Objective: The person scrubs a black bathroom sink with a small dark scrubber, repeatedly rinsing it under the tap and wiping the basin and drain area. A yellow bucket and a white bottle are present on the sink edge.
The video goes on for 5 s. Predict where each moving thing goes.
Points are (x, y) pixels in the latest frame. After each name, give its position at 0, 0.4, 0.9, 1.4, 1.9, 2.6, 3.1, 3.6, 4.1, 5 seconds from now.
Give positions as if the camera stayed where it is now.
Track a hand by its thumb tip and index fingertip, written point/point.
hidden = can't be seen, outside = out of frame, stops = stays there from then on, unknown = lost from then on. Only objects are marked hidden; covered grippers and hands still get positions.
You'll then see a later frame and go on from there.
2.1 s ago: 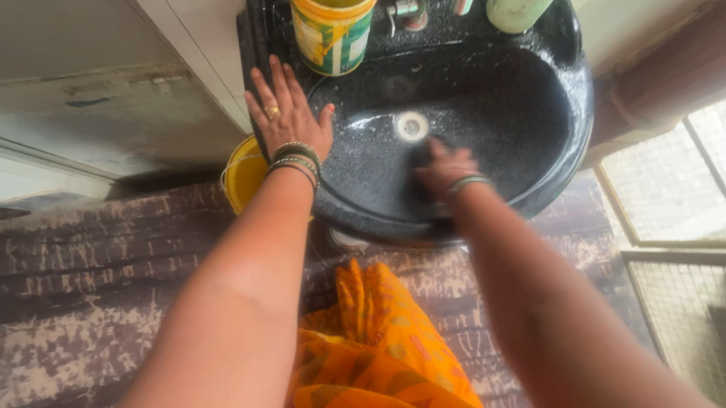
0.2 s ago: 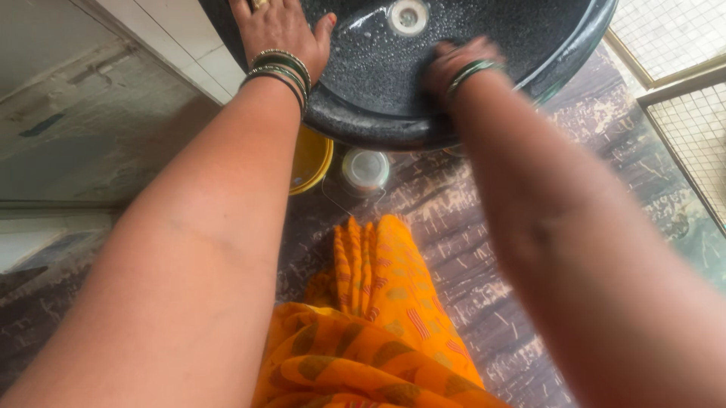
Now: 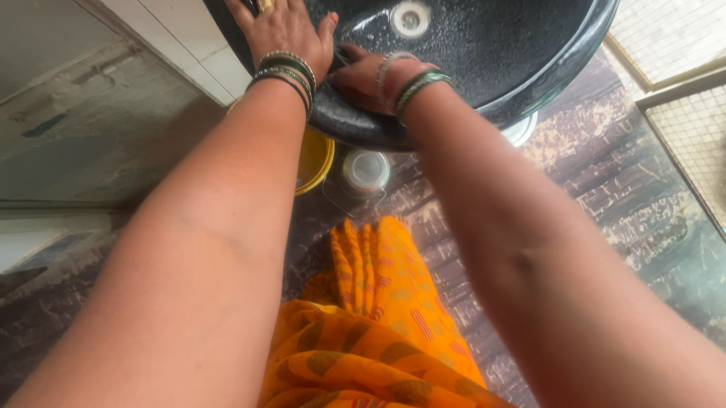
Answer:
small black oval scrub brush: (344, 63) (460, 60) (477, 54) hidden hidden (392, 36) (467, 7) outside (440, 31) outside
left hand: (331, 10)/outside (328, 11)/outside (324, 9)/outside (327, 23)/outside (333, 34)/outside (331, 38)/(281, 4) (340, 36)/(289, 10) (334, 46)/(284, 24) (335, 46)/(290, 22) (343, 55)/(305, 27)
right hand: (339, 85)/(350, 57) (455, 88)/(471, 53) (488, 90)/(500, 56) (410, 79)/(424, 84) (394, 79)/(409, 91) (379, 76)/(387, 27) (452, 51)/outside (497, 26)/outside (424, 73)/(437, 10) (496, 35)/outside

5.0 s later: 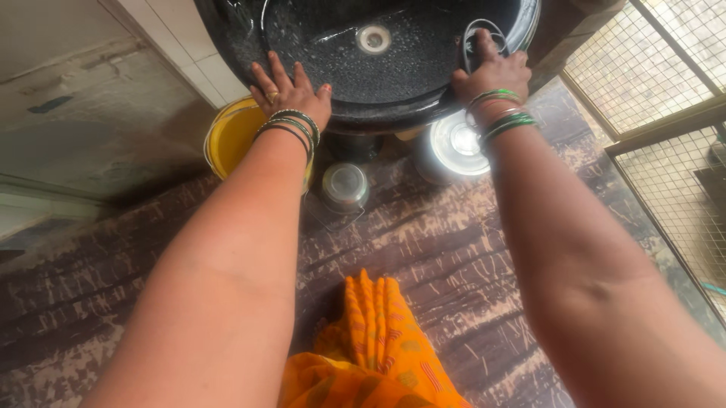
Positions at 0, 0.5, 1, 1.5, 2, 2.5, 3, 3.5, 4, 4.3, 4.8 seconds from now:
small black oval scrub brush: (481, 45) (442, 53) (354, 88) (478, 40) (427, 59) (342, 73) (456, 54) (412, 81) (331, 91) (435, 81) (339, 94)
left hand: (324, 87)/(294, 63) (320, 84)/(293, 62) (320, 81)/(292, 60) (321, 85)/(294, 62) (315, 78)/(307, 83) (316, 83)/(309, 82) (317, 84)/(310, 79) (318, 87)/(314, 70) (312, 88)/(320, 81) (313, 93)/(320, 86) (309, 89)/(317, 90)
right hand: (455, 76)/(483, 23) (423, 89)/(440, 36) (344, 126)/(351, 70) (459, 85)/(481, 27) (407, 89)/(426, 37) (338, 116)/(355, 60) (430, 77)/(469, 41) (388, 100)/(430, 64) (308, 121)/(341, 73) (409, 100)/(455, 64) (316, 126)/(349, 76)

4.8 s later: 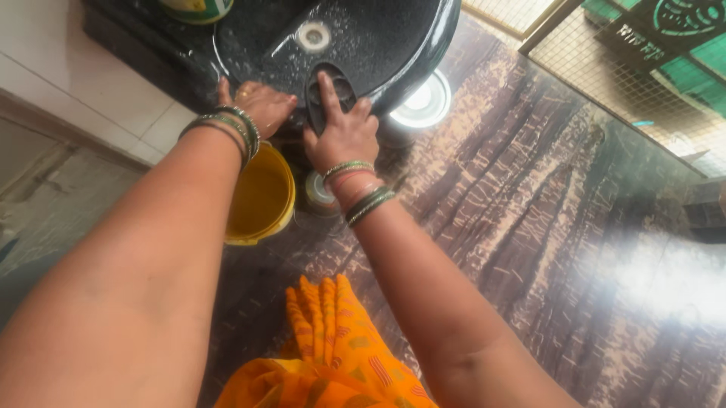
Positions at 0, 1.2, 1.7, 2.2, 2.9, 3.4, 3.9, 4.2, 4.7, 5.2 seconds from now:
small black oval scrub brush: (328, 94) (366, 72) (372, 73) (284, 102) (302, 90) (295, 86) (369, 76) (242, 84) (335, 76) (318, 84)
left hand: (288, 102)/(291, 100) (291, 102)/(275, 98) (281, 91)/(269, 102) (250, 64)/(238, 36) (261, 85)/(226, 40) (229, 78)/(182, 45) (221, 80)/(190, 54) (222, 69)/(199, 48) (222, 69)/(207, 53) (218, 67)/(203, 46)
right hand: (316, 135)/(332, 72) (347, 86)/(378, 62) (356, 84)/(393, 68) (270, 139)/(279, 85) (295, 126)/(301, 77) (278, 121)/(291, 70) (348, 105)/(360, 52) (227, 115)/(242, 66) (314, 110)/(330, 58) (305, 112)/(317, 65)

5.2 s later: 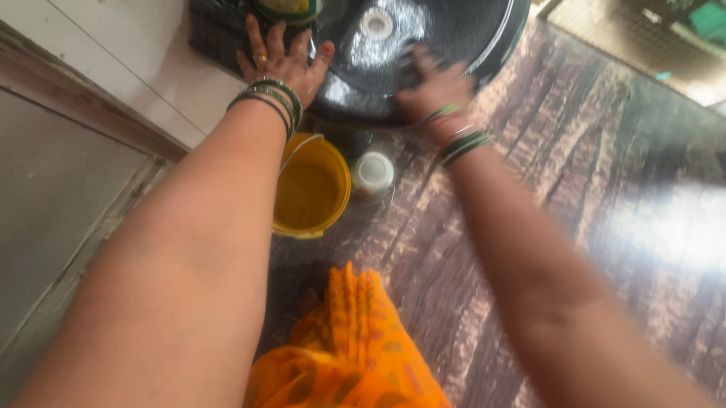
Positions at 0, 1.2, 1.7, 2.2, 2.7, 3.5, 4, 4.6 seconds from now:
small black oval scrub brush: (420, 68) (379, 66) (438, 54) (487, 36) (409, 61) (461, 30) (386, 86) (389, 86)
left hand: (329, 50)/(305, 30) (348, 78)/(321, 34) (346, 77)/(326, 38) (347, 80)/(334, 45) (349, 78)/(334, 49) (346, 74)/(320, 57) (346, 71)/(320, 67) (347, 71)/(319, 46)
right hand: (404, 97)/(418, 48) (362, 109)/(378, 46) (419, 86)/(461, 34) (460, 64)/(492, 8) (392, 94)/(411, 40) (449, 72)/(463, 10) (374, 125)/(378, 72) (391, 126)/(391, 72)

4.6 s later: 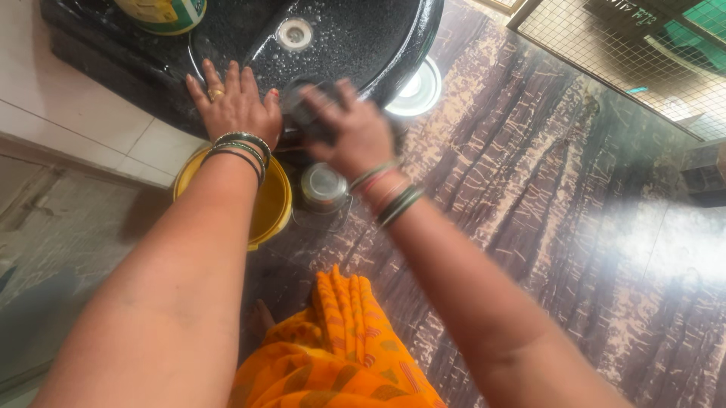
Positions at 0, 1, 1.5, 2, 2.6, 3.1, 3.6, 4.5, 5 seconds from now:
small black oval scrub brush: (311, 107) (350, 63) (316, 88) (378, 56) (285, 100) (195, 75) (70, 41) (103, 83) (44, 25)
left hand: (271, 92)/(243, 66) (267, 87)/(247, 69) (272, 89)/(253, 77) (273, 88)/(249, 68) (213, 91)/(141, 46) (116, 43)/(123, 47) (57, 55)/(84, 46) (57, 51)/(95, 50) (46, 49)/(89, 48)
right hand: (319, 146)/(309, 94) (340, 100)/(352, 51) (308, 128)/(312, 78) (371, 95)/(383, 44) (281, 134)/(271, 83) (187, 112)/(182, 54) (89, 78)/(49, 36) (121, 122)/(77, 71) (61, 73)/(23, 30)

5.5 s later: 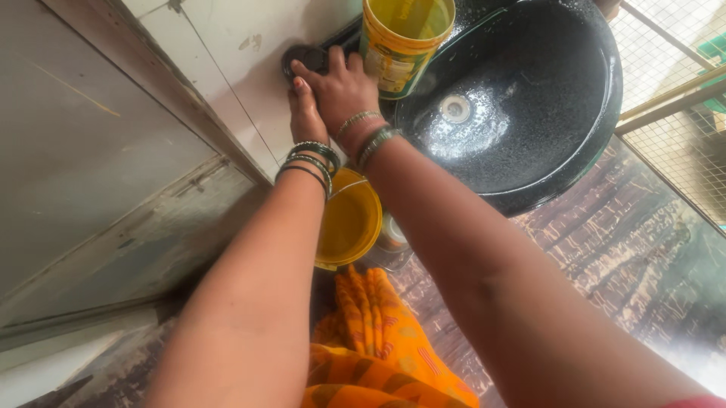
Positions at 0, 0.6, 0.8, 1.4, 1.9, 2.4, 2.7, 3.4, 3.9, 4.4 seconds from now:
small black oval scrub brush: (304, 63) (325, 85) (329, 81) (317, 76) (308, 67) (336, 99) (326, 81) (361, 121) (348, 91) (342, 80)
right hand: (311, 94)/(295, 62) (328, 119)/(312, 83) (329, 116)/(314, 80) (316, 111)/(304, 74) (308, 96)/(298, 62) (336, 136)/(326, 88) (322, 116)/(315, 69) (361, 160)/(355, 113) (341, 128)/(335, 76) (333, 117)/(333, 69)

